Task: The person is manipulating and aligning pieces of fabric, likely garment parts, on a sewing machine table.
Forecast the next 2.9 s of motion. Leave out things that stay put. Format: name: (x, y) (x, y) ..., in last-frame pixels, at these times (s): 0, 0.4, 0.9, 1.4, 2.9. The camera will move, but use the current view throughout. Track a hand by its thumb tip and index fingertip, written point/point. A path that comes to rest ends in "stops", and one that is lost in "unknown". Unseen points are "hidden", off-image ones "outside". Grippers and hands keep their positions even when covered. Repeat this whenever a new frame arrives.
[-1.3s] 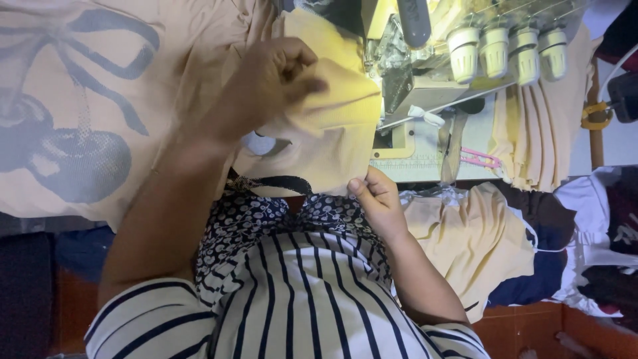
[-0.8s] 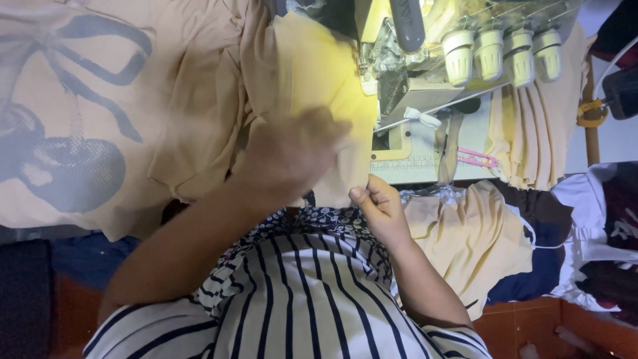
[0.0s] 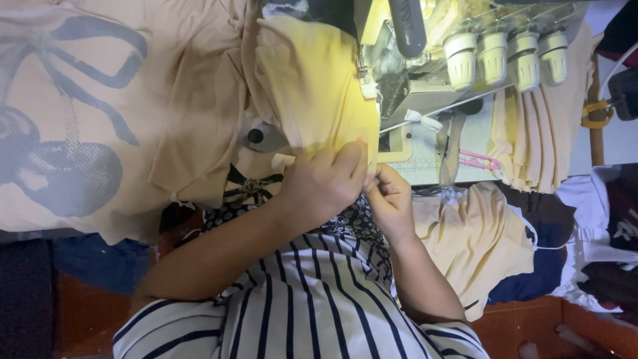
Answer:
peach fabric garment with black print: (321, 100) (320, 108) (322, 124) (322, 136) (306, 94)
left hand: (346, 148)/(351, 168) (326, 170)/(344, 168) (336, 185)/(340, 186) (347, 232)/(347, 223) (333, 149)/(354, 138)
right hand: (363, 175)/(361, 187) (354, 180)/(353, 188) (352, 187)/(347, 196) (344, 231)/(345, 235) (372, 156)/(360, 153)

